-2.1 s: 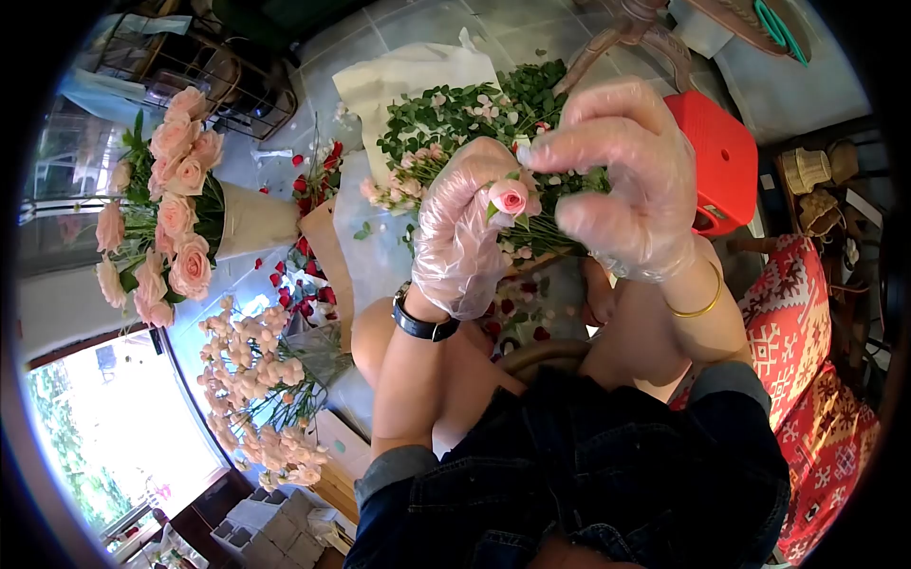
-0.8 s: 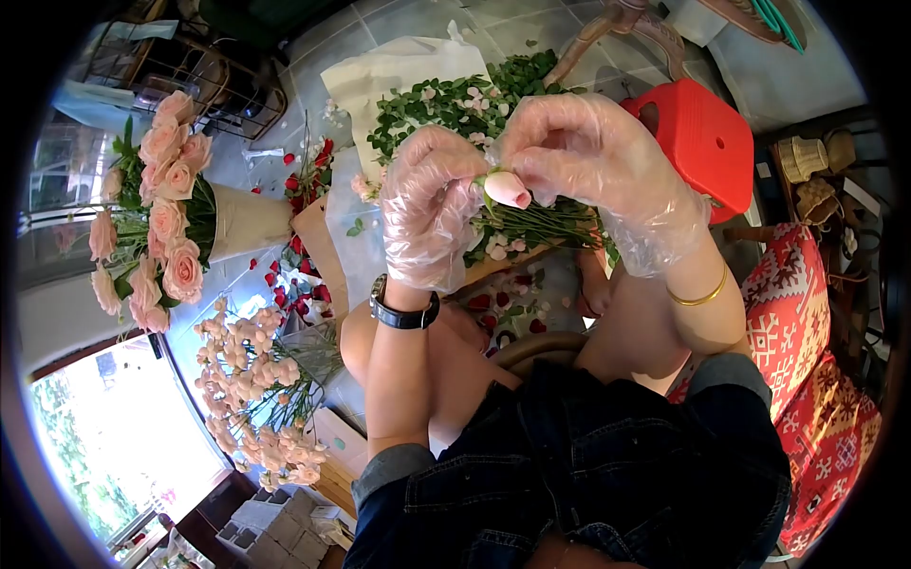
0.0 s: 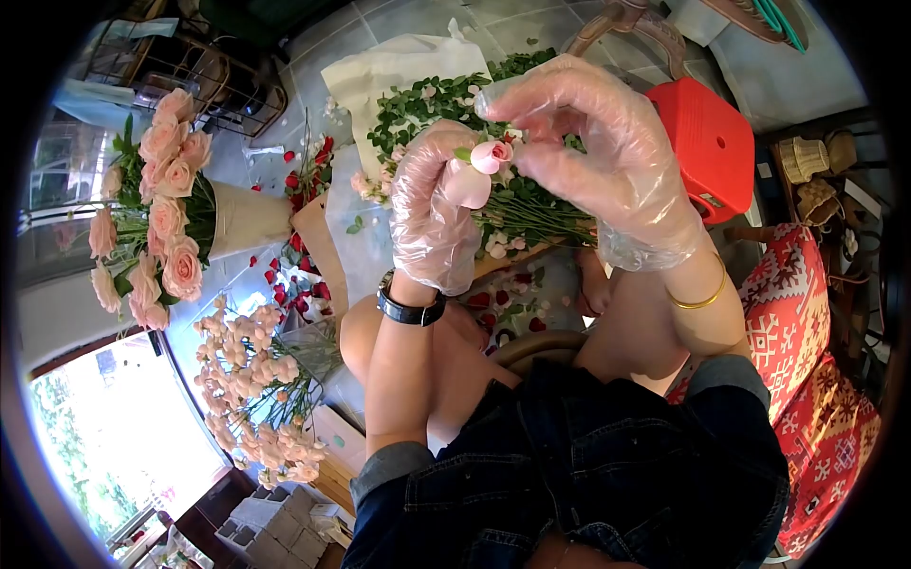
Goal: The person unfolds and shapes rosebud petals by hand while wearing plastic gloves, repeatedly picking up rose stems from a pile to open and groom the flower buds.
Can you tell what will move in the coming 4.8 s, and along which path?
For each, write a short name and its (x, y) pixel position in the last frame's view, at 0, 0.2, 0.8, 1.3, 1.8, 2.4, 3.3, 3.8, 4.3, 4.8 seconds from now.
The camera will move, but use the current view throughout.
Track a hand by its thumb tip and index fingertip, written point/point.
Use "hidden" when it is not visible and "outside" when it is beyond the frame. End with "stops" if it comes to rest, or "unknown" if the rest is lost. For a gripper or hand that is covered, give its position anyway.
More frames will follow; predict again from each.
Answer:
pale pink rose with stem: (488, 158) (491, 158) (473, 154) (495, 176) (506, 170) (510, 175) (520, 219) (500, 173) (505, 184) (506, 196)
left hand: (470, 168)/(477, 152) (466, 166)/(476, 149) (455, 185)/(443, 142) (464, 177)/(480, 149) (483, 175)/(489, 161) (483, 176)/(495, 173) (505, 207)/(509, 190) (470, 169)/(469, 161) (477, 178)/(475, 168) (490, 198)/(487, 181)
right hand: (523, 151)/(509, 118) (511, 173)/(504, 132) (518, 195)/(522, 169) (520, 179)/(513, 132) (514, 192)/(509, 131) (531, 162)/(522, 120) (539, 174)/(521, 180) (551, 131)/(522, 109) (522, 171)/(515, 164) (540, 131)/(512, 164)

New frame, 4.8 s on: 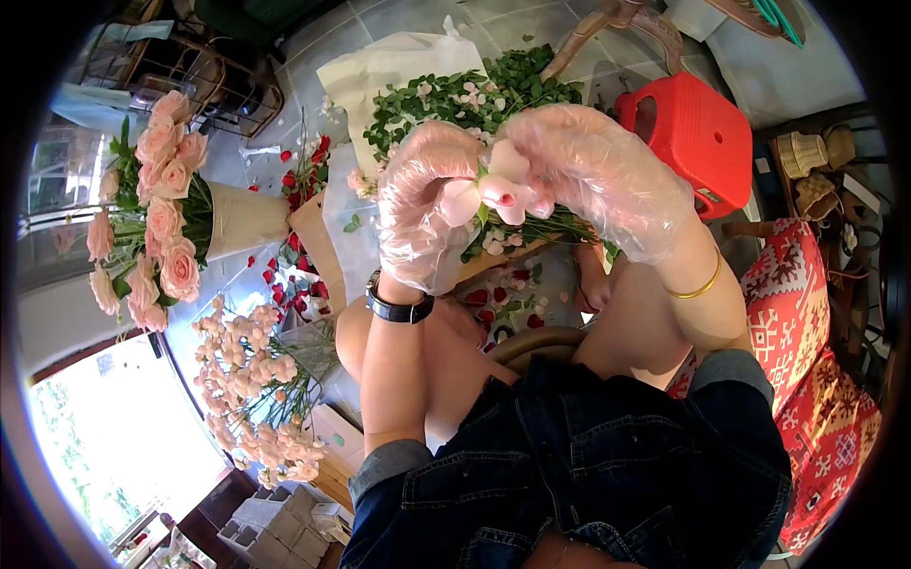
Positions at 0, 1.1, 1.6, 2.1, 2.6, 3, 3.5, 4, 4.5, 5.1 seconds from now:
pale pink rose with stem: (498, 192) (507, 167) (516, 189) (518, 207) (476, 155) (489, 158) (498, 176) (497, 180) (403, 169) (123, 219)
left hand: (482, 194)/(479, 177) (490, 179)/(479, 165) (493, 184)/(486, 173) (503, 209)/(497, 180) (459, 186)/(446, 147) (466, 185)/(449, 156) (488, 205)/(455, 157) (483, 193)/(465, 170) (389, 197)/(376, 150) (294, 149)/(303, 138)
right hand: (531, 126)/(504, 159) (521, 142)/(522, 131) (527, 173)/(516, 167) (529, 159)/(511, 180) (521, 153)/(523, 108) (508, 170)/(518, 137) (520, 145)/(513, 138) (525, 155)/(510, 165) (452, 207)/(428, 164) unknown

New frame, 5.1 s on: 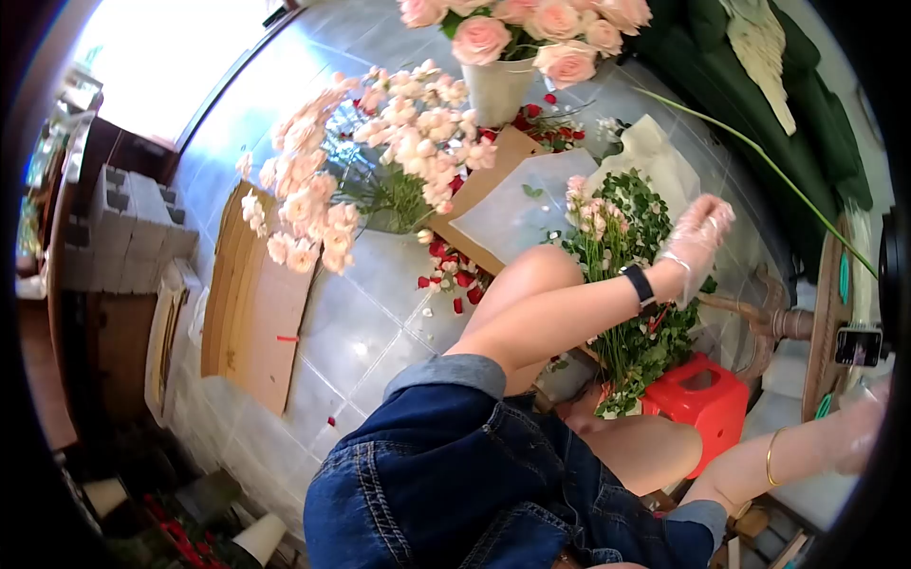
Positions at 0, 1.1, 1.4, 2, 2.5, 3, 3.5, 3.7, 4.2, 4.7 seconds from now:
pink rosebud with stem: hidden hidden hidden (654, 217) (725, 201) (742, 181) (761, 298) (764, 311) (760, 306) (759, 303)
left hand: (728, 215)/(731, 218) (683, 151)/(685, 158) (675, 143)/(679, 145) (663, 130)/(668, 132) (688, 151)/(690, 152) (735, 202)/(737, 201) (747, 311)/(745, 309) (746, 321)/(745, 317) (746, 314)/(743, 314) (738, 305)/(736, 312)

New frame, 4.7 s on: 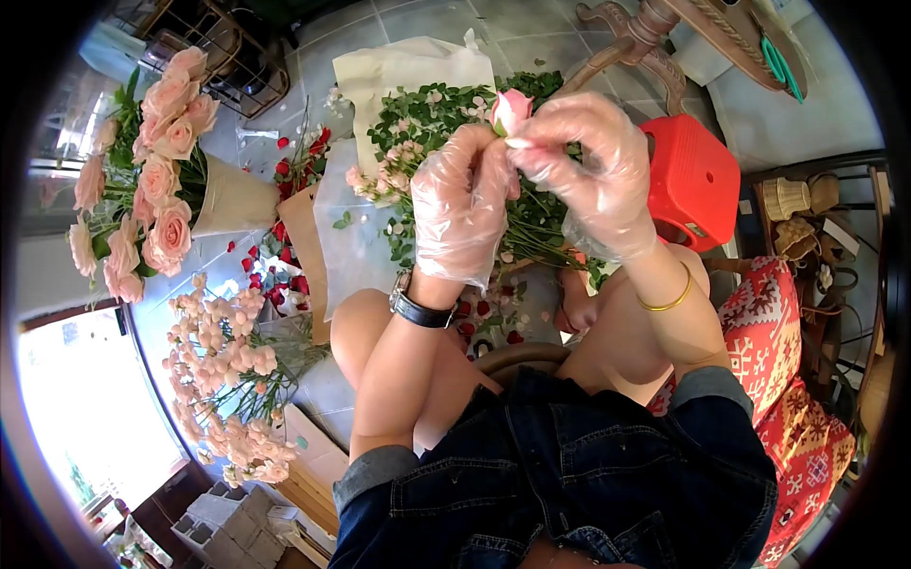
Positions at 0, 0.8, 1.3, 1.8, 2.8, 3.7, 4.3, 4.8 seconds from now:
pink rosebud with stem: (511, 112) (522, 116) (529, 120) (492, 107) (534, 117) (530, 122) (507, 128) (531, 155)
left hand: (496, 148)/(506, 156) (508, 145)/(520, 155) (514, 151)/(530, 152) (496, 135)/(519, 120) (522, 147)/(538, 168) (520, 149)/(534, 177) (505, 148)/(528, 159) (518, 167)/(521, 151)
right hand: (525, 148)/(533, 129) (542, 148)/(548, 118) (542, 157)/(558, 145) (563, 131)/(567, 106) (555, 146)/(559, 141) (553, 154)/(558, 128) (589, 150)/(597, 129) (563, 194)/(575, 141)

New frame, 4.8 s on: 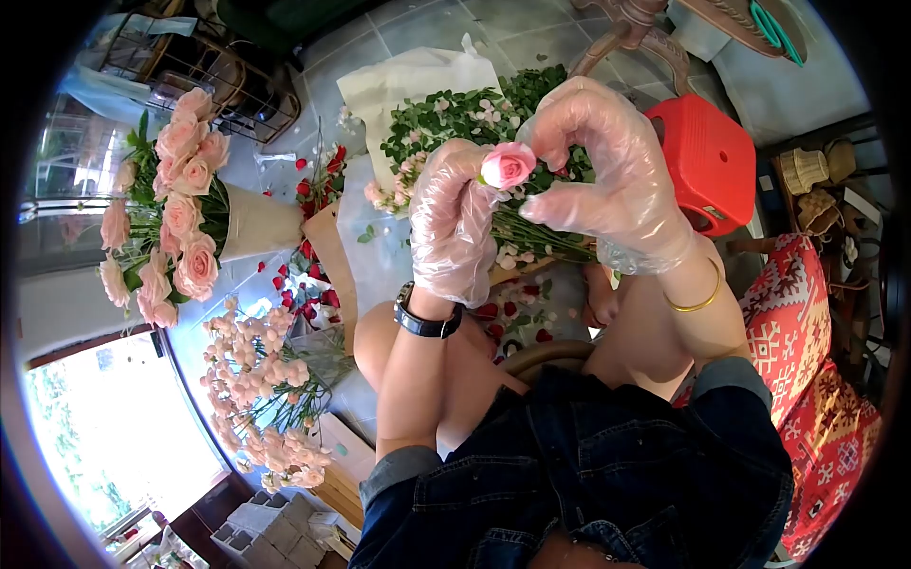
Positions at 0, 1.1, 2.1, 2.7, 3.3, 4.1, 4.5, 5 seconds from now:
pink rosebud with stem: (507, 166) (527, 178) (556, 192) (551, 164) (564, 116) (551, 118) (557, 135) (555, 131)
left hand: (495, 179)/(497, 164) (502, 182)/(502, 169) (545, 199)/(533, 199) (543, 160)/(542, 159) (564, 116)/(567, 118) (530, 138)/(525, 130) (548, 136)/(543, 142) (558, 134)/(556, 138)
right hand: (531, 205)/(539, 150) (557, 159)/(556, 119) (588, 158)/(585, 141) (596, 119)/(577, 103) (599, 77)/(591, 88) (585, 95)/(590, 71) (587, 125)/(584, 117) (599, 97)/(607, 93)

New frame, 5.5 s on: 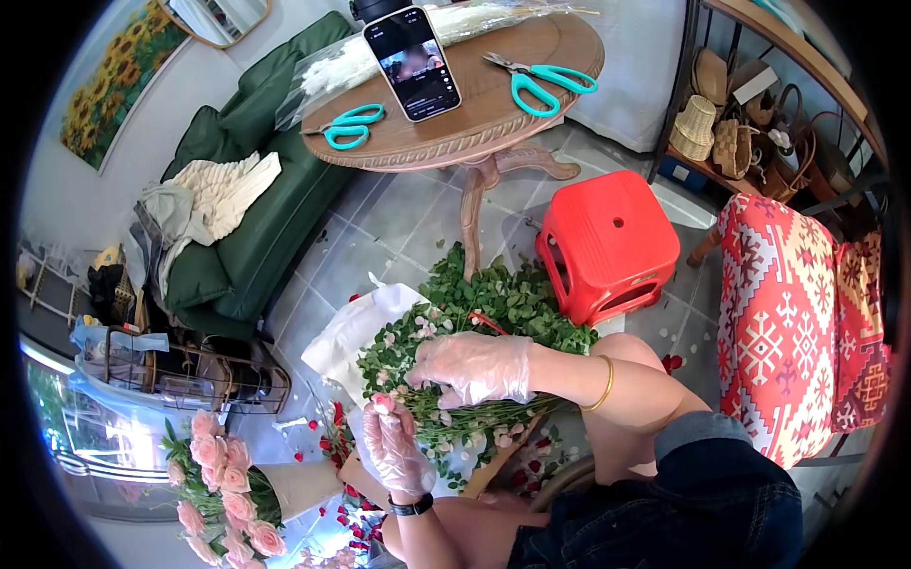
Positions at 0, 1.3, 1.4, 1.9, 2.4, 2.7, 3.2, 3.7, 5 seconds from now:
pink rosebud with stem: (383, 405) (397, 459) (400, 466) (414, 454) (426, 462) (430, 459) (427, 470) (402, 469) (415, 449)
left hand: (387, 410)/(388, 399) (404, 460)/(398, 454) (405, 465)/(398, 461) (411, 453)/(406, 451) (420, 457)/(415, 456) (422, 455)/(415, 454) (424, 460)/(417, 457) (406, 470)/(395, 457) (415, 448)/(404, 444)
right hand: (444, 396)/(421, 379) (410, 480)/(396, 447) (402, 485)/(393, 453) (403, 449)/(397, 444) (422, 450)/(421, 446) (417, 461)/(418, 455) (423, 462)/(431, 457) (400, 420)/(401, 436) (412, 438)/(395, 428)

